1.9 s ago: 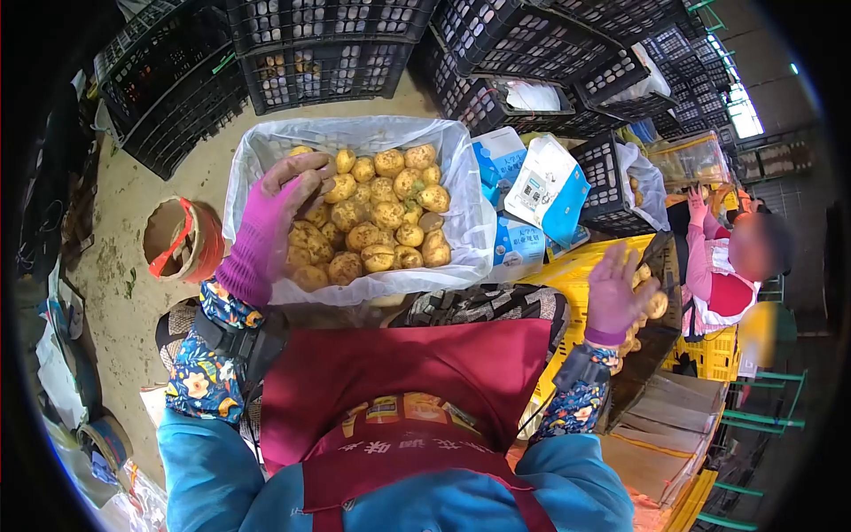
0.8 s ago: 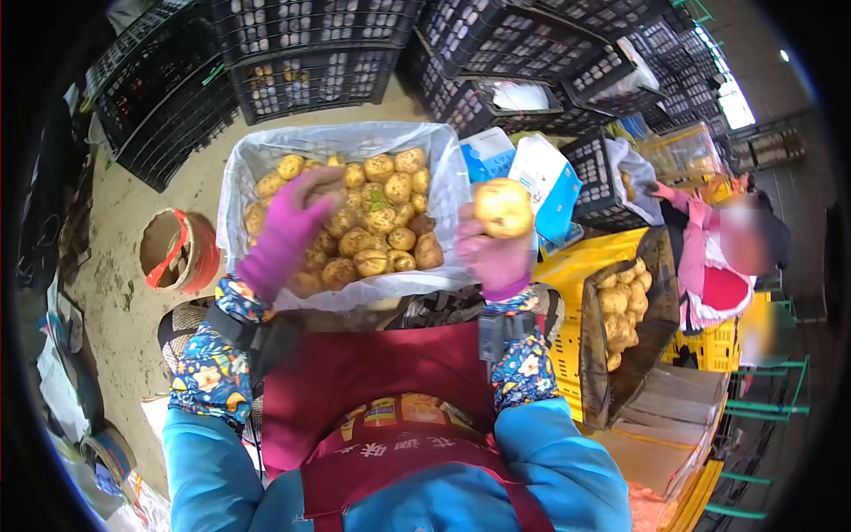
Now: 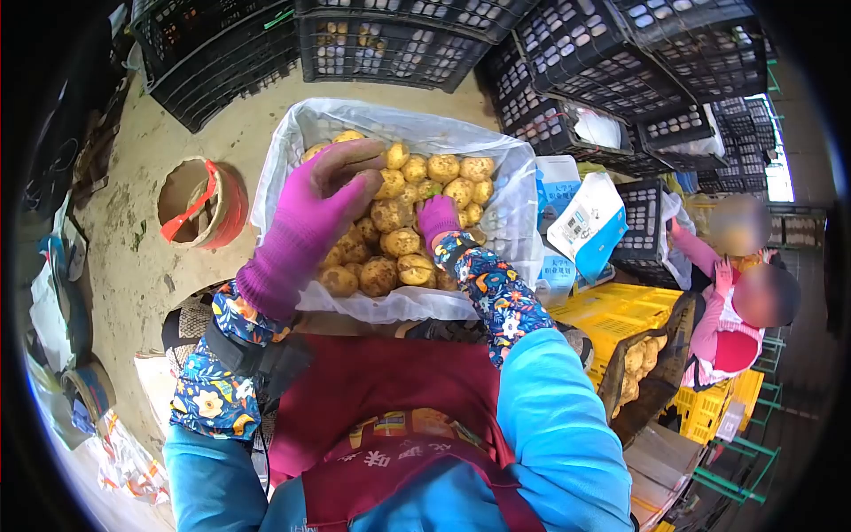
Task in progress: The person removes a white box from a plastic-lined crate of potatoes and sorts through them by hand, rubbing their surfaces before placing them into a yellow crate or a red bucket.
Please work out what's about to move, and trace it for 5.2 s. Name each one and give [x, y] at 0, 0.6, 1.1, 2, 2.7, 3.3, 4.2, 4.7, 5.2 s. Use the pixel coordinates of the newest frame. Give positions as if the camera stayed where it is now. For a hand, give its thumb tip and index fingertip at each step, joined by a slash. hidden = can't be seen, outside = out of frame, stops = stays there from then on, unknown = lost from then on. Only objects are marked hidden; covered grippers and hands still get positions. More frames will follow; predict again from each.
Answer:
large yellow potato: hidden [472, 222] [556, 264] hidden hidden hidden hidden hidden hidden
creased yellow potato: [415, 270] [415, 270] [415, 270] [414, 266] [413, 196] [668, 331] hidden hidden hidden
small dirt-stained potato: hidden hidden hidden hidden hidden hidden [446, 273] [429, 223] [355, 201]
left hand: [372, 179]/[378, 153] [422, 208]/[430, 183] [416, 196]/[421, 185] [377, 170]/[381, 154] [403, 201]/[422, 166] [405, 212]/[417, 190] [385, 186]/[395, 178] [393, 200]/[400, 192] [347, 157]/[373, 158]
right hand: [425, 216]/[425, 212] [471, 244]/[470, 190] [592, 269]/[551, 239] [415, 282]/[404, 249] [480, 204]/[507, 179] [672, 339]/[685, 315] [450, 290]/[448, 269] [455, 211]/[426, 216] [398, 257]/[385, 231]

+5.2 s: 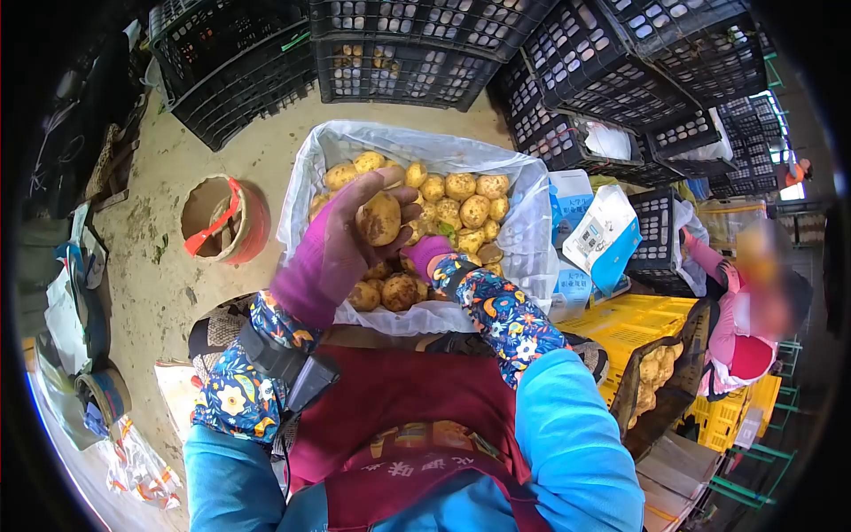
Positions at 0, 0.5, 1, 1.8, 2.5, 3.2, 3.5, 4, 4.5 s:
small dirt-stained potato: [379, 218] [386, 232] [394, 246] [374, 240] [417, 283] hidden hidden hidden hidden
round yellow potato: hidden [497, 236] [689, 400] hidden hidden hidden hidden hidden hidden
oblong muddy potato: hidden hidden hidden [400, 277] [469, 248] [472, 246] [468, 247] [469, 246] [473, 254]
left hand: [372, 177]/[395, 178] [450, 240]/[452, 220] [414, 200]/[430, 204] [386, 191]/[402, 194] [444, 258]/[460, 228] [437, 253]/[446, 214] [443, 242]/[449, 222] [434, 235]/[432, 221] [445, 259]/[456, 229]
right hand: [418, 273]/[405, 248] [531, 220]/[468, 214] [698, 410]/[700, 371] [392, 288]/[404, 273] [510, 217]/[504, 202] [489, 261]/[482, 216] [488, 269]/[482, 221] [468, 285]/[490, 220] [470, 273]/[499, 214]

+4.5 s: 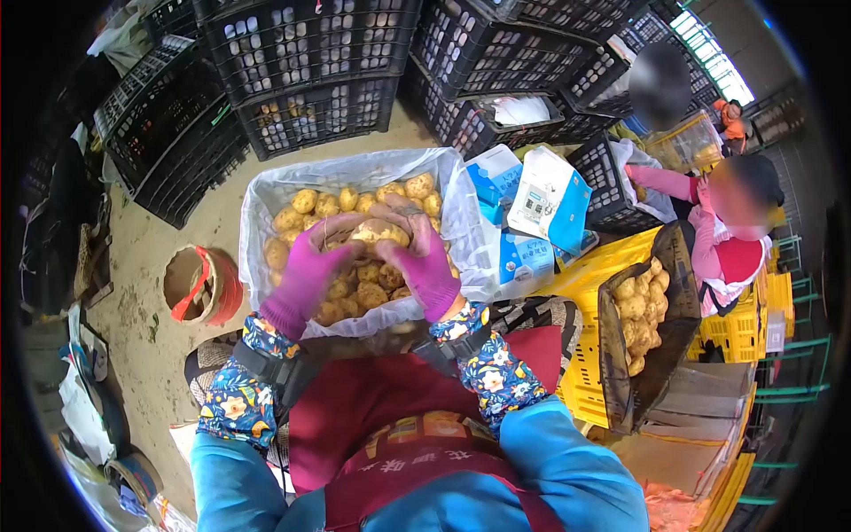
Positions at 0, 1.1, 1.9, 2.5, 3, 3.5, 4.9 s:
flattened white and blue carton: [549, 198] [549, 198] [555, 194] [553, 233] stops
small dirt-stained potato: hidden hidden [334, 241] [374, 214] [544, 132] hidden hidden
left hand: [357, 248]/[363, 222] [344, 239]/[349, 234] [342, 228]/[334, 227] [341, 185]/[369, 190] [284, 191]/[311, 186] [255, 206]/[285, 198] [357, 232]/[370, 210]
right hand: [378, 252]/[391, 199] [686, 321]/[695, 313] [510, 171]/[518, 156] [439, 172]/[433, 151] [527, 134]/[539, 121] [388, 202]/[379, 185] [376, 262]/[398, 206]

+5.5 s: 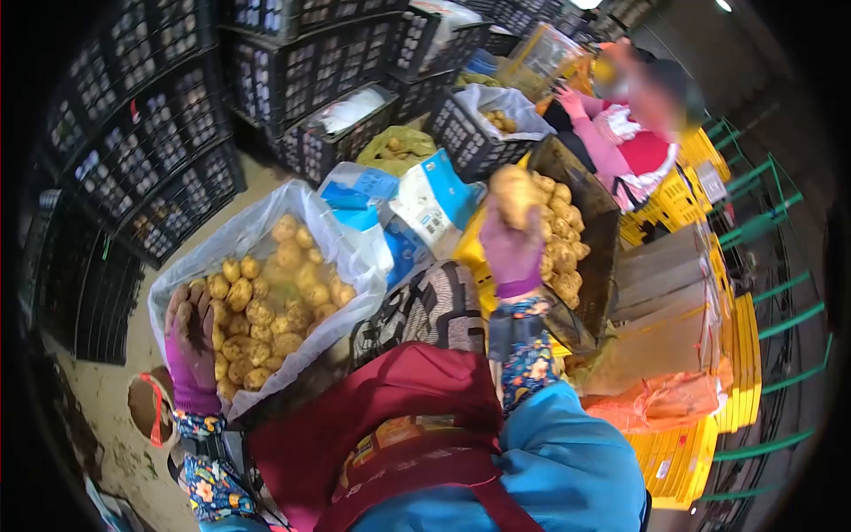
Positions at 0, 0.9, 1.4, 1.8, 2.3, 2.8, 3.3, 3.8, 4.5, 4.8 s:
oblong pale potato: hidden [283, 232] [238, 278] [240, 293] [245, 300] [323, 272] hidden hidden hidden hidden
large yellow potato: hidden hidden hidden hidden hidden hidden [269, 255] [270, 253] [239, 312] [512, 203]
left hand: [179, 306]/[185, 284] [161, 301]/[181, 291] [224, 299]/[217, 274] [233, 307]/[221, 275] [219, 296]/[221, 290] [225, 307]/[222, 289] [202, 309]/[201, 295] [194, 304]/[195, 293] [218, 303]/[221, 291] [189, 312]/[198, 303]
right hand: [532, 211]/[503, 191] [275, 226]/[290, 225] [249, 301]/[242, 257] [245, 317]/[241, 246] [249, 326]/[241, 254] [328, 292]/[336, 237] [315, 251]/[317, 219] [273, 269]/[273, 240] [271, 316]/[255, 265] [535, 205]/[496, 184]

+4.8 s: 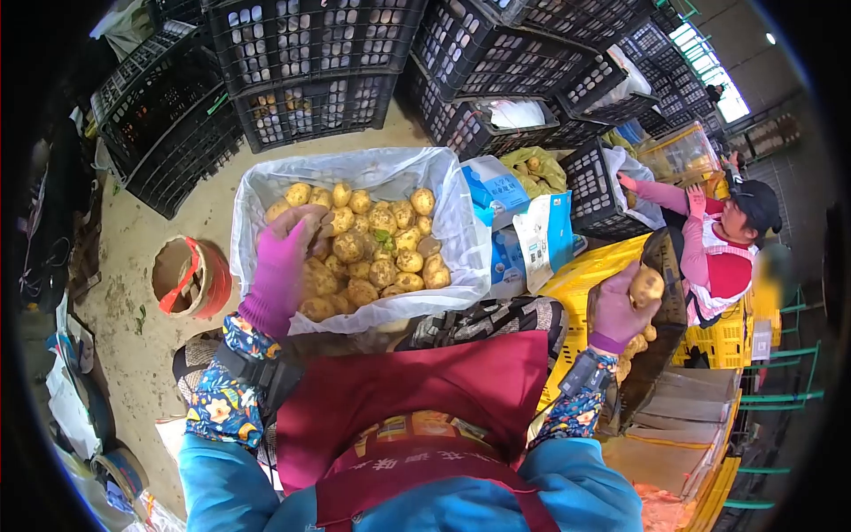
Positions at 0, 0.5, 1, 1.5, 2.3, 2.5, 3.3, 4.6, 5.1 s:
round yellow potato: [423, 201] [411, 202] [397, 203] [380, 243] [405, 248] [567, 258] hidden hidden hidden
oval speckled potato: hidden hidden hidden hidden hidden hidden hidden [280, 240] [323, 268]
smooth round potato: hidden hidden hidden hidden hidden hidden hidden [342, 193] [323, 214]
left hand: [313, 215]/[324, 212] [304, 206]/[316, 208] [331, 210]/[335, 208] [365, 253]/[374, 220] [368, 233]/[381, 226] [356, 223]/[367, 214] [246, 190]/[262, 186] [259, 209]/[274, 202] [315, 226]/[336, 216]
right hand: [655, 293]/[633, 258] [402, 218]/[406, 201] [396, 223]/[399, 182] [407, 206]/[405, 192] [408, 261]/[417, 217] [594, 271]/[582, 248] [350, 197]/[365, 193] [335, 196]/[338, 182] [343, 208]/[325, 197]

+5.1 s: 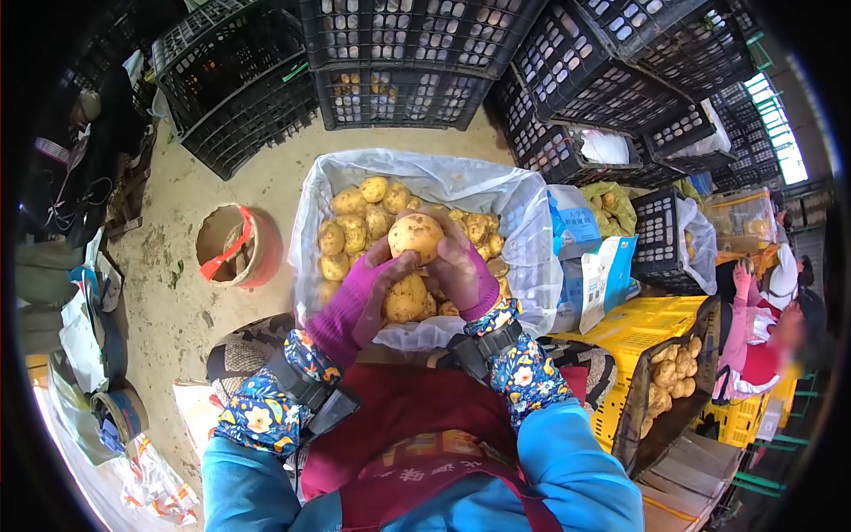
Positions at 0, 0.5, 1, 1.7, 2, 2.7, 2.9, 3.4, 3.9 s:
oval speckled potato: [406, 298] [331, 248] [391, 246] [479, 247] [642, 352] [731, 501] hidden hidden hidden
smooth round potato: [415, 237] [318, 194] [368, 200] [444, 268] [618, 351] hidden hidden hidden hidden
small yellow potato: hidden hidden [453, 248] [473, 297] [614, 393] [712, 506] hidden hidden hidden
left hand: [407, 253]/[428, 241] [302, 207]/[329, 193] [389, 238]/[387, 209] [447, 275]/[445, 228] [437, 245]/[441, 216] [434, 270]/[429, 256] [455, 274]/[446, 256] [357, 227]/[362, 213] [341, 246]/[342, 220]
right hand: [440, 236]/[417, 213] [366, 204]/[372, 176] [447, 232]/[440, 211] [513, 255]/[468, 235] [665, 367]/[633, 329] [725, 509]/[732, 503] unknown

